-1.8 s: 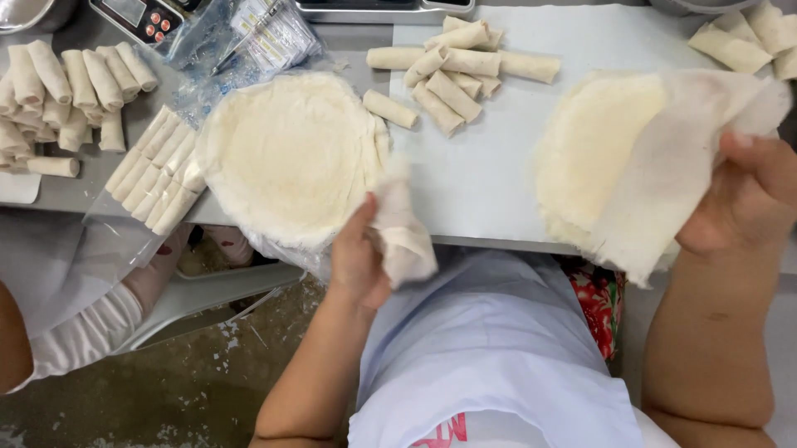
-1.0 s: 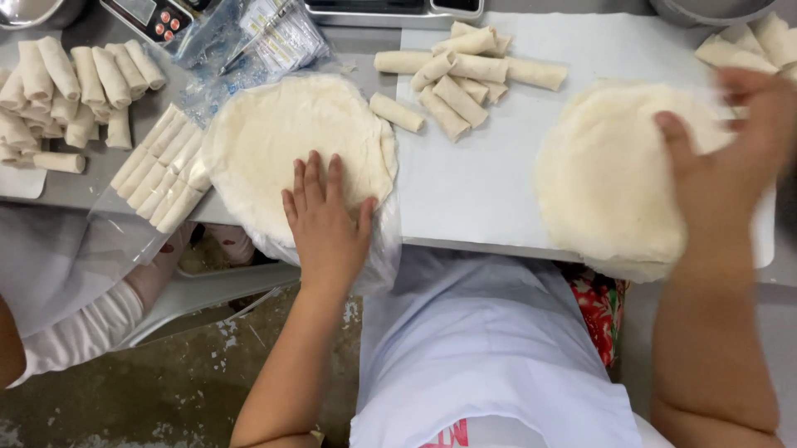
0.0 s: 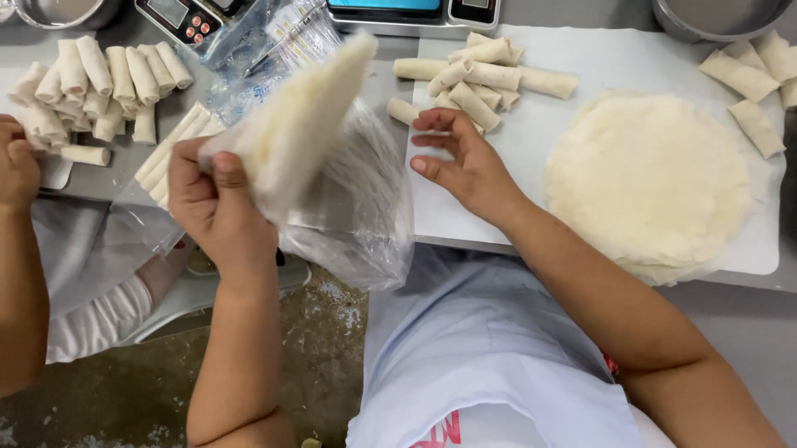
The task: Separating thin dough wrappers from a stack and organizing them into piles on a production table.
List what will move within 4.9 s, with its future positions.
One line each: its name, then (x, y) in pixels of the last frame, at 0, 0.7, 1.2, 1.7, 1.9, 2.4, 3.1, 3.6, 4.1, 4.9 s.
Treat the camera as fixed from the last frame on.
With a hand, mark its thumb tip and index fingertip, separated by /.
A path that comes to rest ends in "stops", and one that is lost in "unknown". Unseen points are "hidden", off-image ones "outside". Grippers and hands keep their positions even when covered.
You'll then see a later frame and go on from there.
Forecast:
thick stack of dough wrappers: (299, 124) (513, 200) (517, 226) (442, 214) (416, 194) (343, 159) stops
thin stack of dough wrappers: hidden hidden hidden (607, 187) (633, 179) (533, 206) (481, 234) (491, 233) (456, 186) (512, 195)
thin dough wrapper: hidden hidden hidden hidden hidden hidden (484, 237) (541, 205) (692, 168) (661, 174)
left hand: (221, 158)/(234, 156) (474, 220)/(460, 227) (467, 246)/(452, 193) (409, 218)/(413, 179) (366, 186)/(362, 159) (449, 196)/(462, 140) (472, 225)/(446, 177) (457, 221)/(456, 190) (400, 192)/(403, 169) (469, 211)/(450, 177)
right hand: (412, 165)/(424, 117) (499, 238)/(545, 190) (556, 240)/(578, 241) (658, 187)/(688, 148) (703, 183)/(749, 144) (578, 152)/(572, 128) (498, 211)/(509, 184) (555, 178)/(585, 164) (714, 152)/(727, 118) (539, 195)/(550, 172)

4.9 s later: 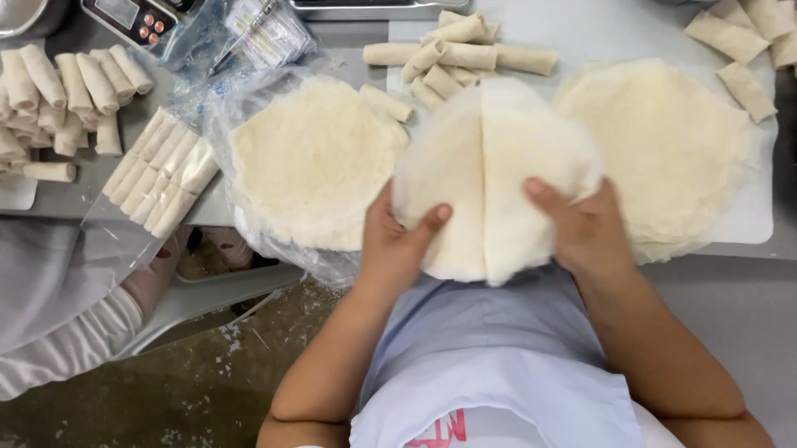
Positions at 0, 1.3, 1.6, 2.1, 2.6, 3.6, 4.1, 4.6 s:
thin stack of dough wrappers: (496, 184) (485, 175) (483, 199) (482, 150) (475, 193) (491, 175) (478, 170) (479, 170)
thin stack of dough wrappers: (438, 187) (331, 161) stops
thin dough wrapper: hidden hidden hidden hidden (485, 216) (721, 157) (637, 156) (637, 156)
left hand: (451, 205)/(429, 170) (430, 217)/(424, 183) (417, 229)/(451, 193) (486, 245)/(488, 198) (456, 207)/(447, 195) (446, 155)/(442, 166) (438, 237)/(432, 217) (444, 247)/(435, 212)
right hand: (523, 183)/(534, 157) (463, 195)/(472, 199) (489, 199)/(475, 183) (561, 172)/(597, 149) (486, 180)/(498, 173) (790, 121)/(758, 78) (512, 210)/(518, 199) (461, 234)/(469, 235)

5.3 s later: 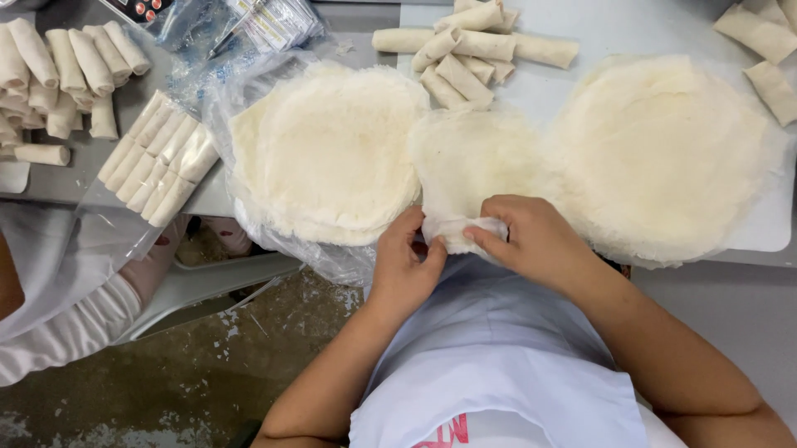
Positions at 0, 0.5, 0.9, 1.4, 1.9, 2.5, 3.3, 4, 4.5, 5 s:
thin stack of dough wrappers: (479, 172) (476, 184) (475, 191) (479, 217) (480, 205) (483, 209) (532, 212) (485, 169) stops
thin dough wrapper: (467, 228) (476, 234) (466, 229) (480, 223) (485, 250) (484, 235) (666, 201) (661, 154) stops
left hand: (446, 237)/(440, 218) (444, 235)/(442, 238) (444, 246)/(435, 215) (452, 247)/(434, 215) (445, 234)/(465, 239) (452, 232)/(473, 215) (484, 211)/(503, 194) (435, 230)/(444, 210) (463, 231)/(451, 212) (465, 235)/(448, 198)
right hand: (470, 235)/(486, 236) (469, 223)/(476, 213) (469, 216)/(481, 212) (473, 203)/(485, 207) (464, 221)/(462, 210) (472, 207)/(476, 205) (760, 121)/(787, 150) unknown

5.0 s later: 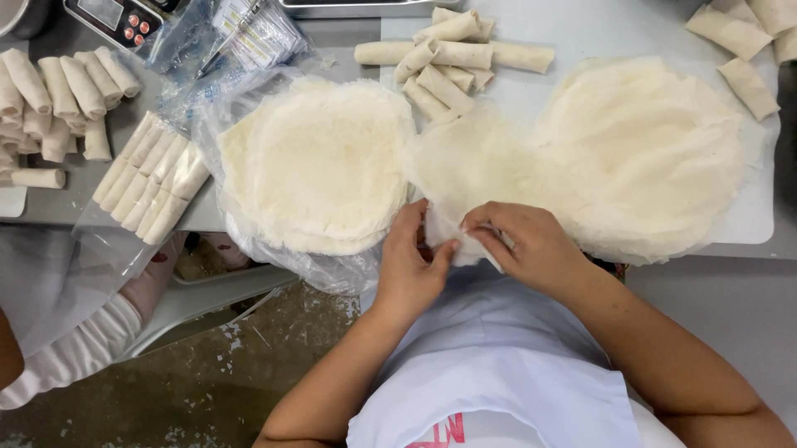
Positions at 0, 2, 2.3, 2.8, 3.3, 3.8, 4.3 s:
thin stack of dough wrappers: (471, 172) (478, 169) (473, 164) (482, 182) (479, 202) (483, 206) (349, 180)
thin dough wrapper: (463, 234) (705, 160) (644, 156) (644, 156) (644, 156) (644, 156) hidden
thin dough wrapper: hidden hidden hidden (481, 217) (491, 221) (501, 210) (652, 147)
left hand: (456, 242)/(438, 206) (438, 200)/(432, 190) (455, 229)/(451, 209) (442, 239)/(447, 204) (444, 213)/(446, 186) (450, 174)/(463, 186) (326, 163)/(348, 160)
right hand: (477, 223)/(478, 223) (768, 102)/outside (522, 209)/(532, 194) (489, 202)/(503, 206) (491, 191)/(500, 189) (486, 167)/(505, 162) (696, 111)/(772, 93)

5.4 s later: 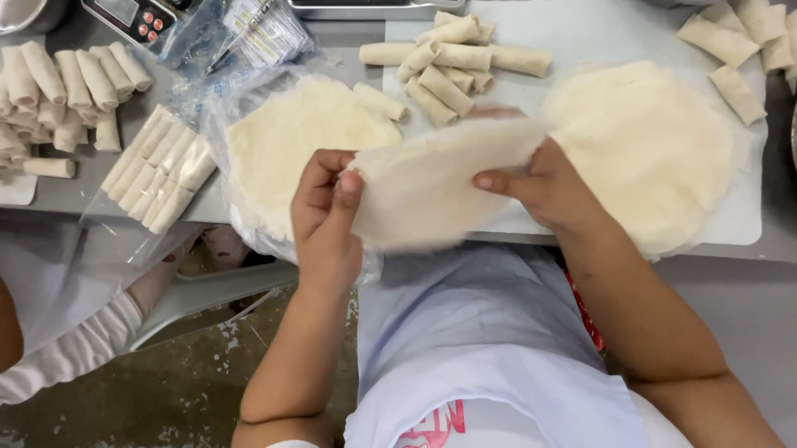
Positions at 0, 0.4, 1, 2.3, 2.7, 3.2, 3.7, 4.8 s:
thin stack of dough wrappers: (436, 184) (478, 160) (477, 148) (476, 147) (476, 139) (485, 148) (475, 167) (470, 198)
thin dough wrapper: hidden hidden hidden hidden hidden (446, 191) (459, 194) (490, 189)
left hand: (366, 180)/(358, 172) (394, 191)/(408, 173) (436, 212)/(423, 185) (446, 204)/(428, 177) (447, 204)/(427, 163) (438, 215)/(432, 166) (421, 210)/(426, 160) (434, 194)/(442, 188)
right hand: (473, 182)/(486, 115) (556, 167)/(516, 173) (445, 196)/(448, 197) (452, 198)/(457, 198) (457, 194)/(462, 194) (450, 197)/(463, 201) (468, 173)/(463, 166) (483, 175)/(495, 171)

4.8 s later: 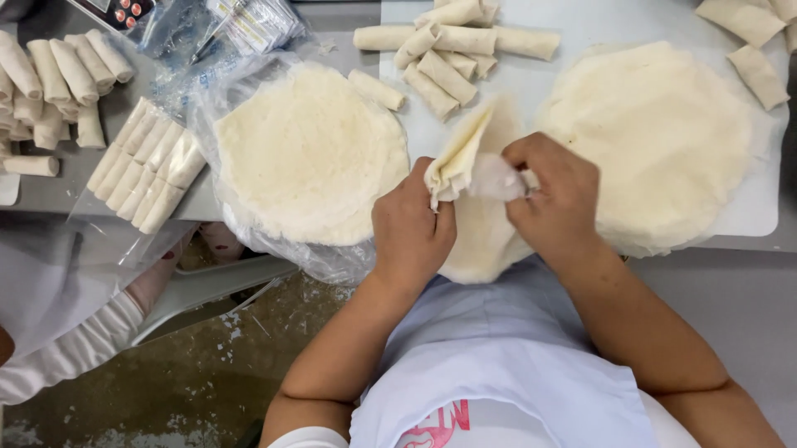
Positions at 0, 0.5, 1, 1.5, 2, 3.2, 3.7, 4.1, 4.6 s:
thin stack of dough wrappers: (476, 193) (496, 201) (483, 142) (464, 143) (465, 137) (467, 159) (464, 206) (467, 207) (492, 189)
thin dough wrapper: (498, 184) (530, 171) (773, 148) (645, 138) stops
thin dough wrapper: hidden hidden hidden hidden hidden (449, 194) (483, 187) (492, 206) (521, 169)
left hand: (437, 188)/(445, 181) (439, 163)/(446, 156) (429, 127)/(414, 112) (444, 228)/(421, 189) (456, 223)/(427, 182) (430, 217)/(412, 173) (419, 210)/(421, 160) (431, 183)/(441, 198) (450, 168)/(465, 173)
right hand: (489, 167)/(501, 163) (590, 119)/(611, 138) outside (488, 203)/(489, 188) (457, 207)/(457, 213) (446, 199)/(449, 189) (484, 178)/(490, 176) (493, 163)/(498, 159) (562, 119)/(582, 140)

